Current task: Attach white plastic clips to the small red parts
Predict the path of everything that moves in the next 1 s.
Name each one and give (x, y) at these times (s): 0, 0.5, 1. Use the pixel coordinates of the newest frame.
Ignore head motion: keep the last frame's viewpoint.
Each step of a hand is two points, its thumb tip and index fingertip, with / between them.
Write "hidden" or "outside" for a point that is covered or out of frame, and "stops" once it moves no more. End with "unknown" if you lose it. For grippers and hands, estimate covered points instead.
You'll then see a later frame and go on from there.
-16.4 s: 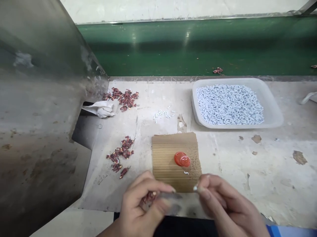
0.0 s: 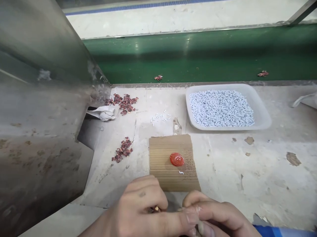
bunch of small red parts: (155, 209) (156, 202) (157, 196)
left hand: (188, 227)/(199, 226) outside (164, 201)/(167, 182)

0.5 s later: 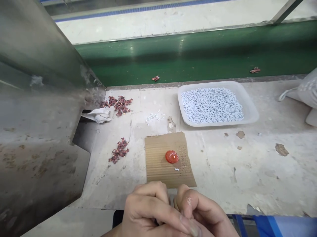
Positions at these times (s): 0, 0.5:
left hand: outside (157, 195)/(160, 178)

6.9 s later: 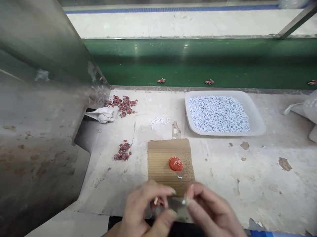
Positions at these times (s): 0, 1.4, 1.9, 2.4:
small red part: hidden (167, 221) (173, 220) outside
left hand: (167, 208)/(172, 193) (182, 234)/(180, 224) (185, 230)/(178, 221) outside

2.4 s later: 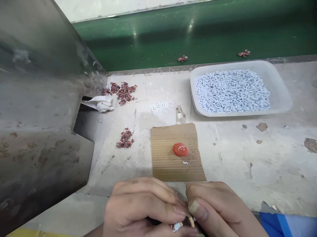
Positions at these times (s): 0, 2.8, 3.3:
left hand: (196, 234)/(188, 232) (201, 216)/(204, 206) (186, 203)/(194, 197)

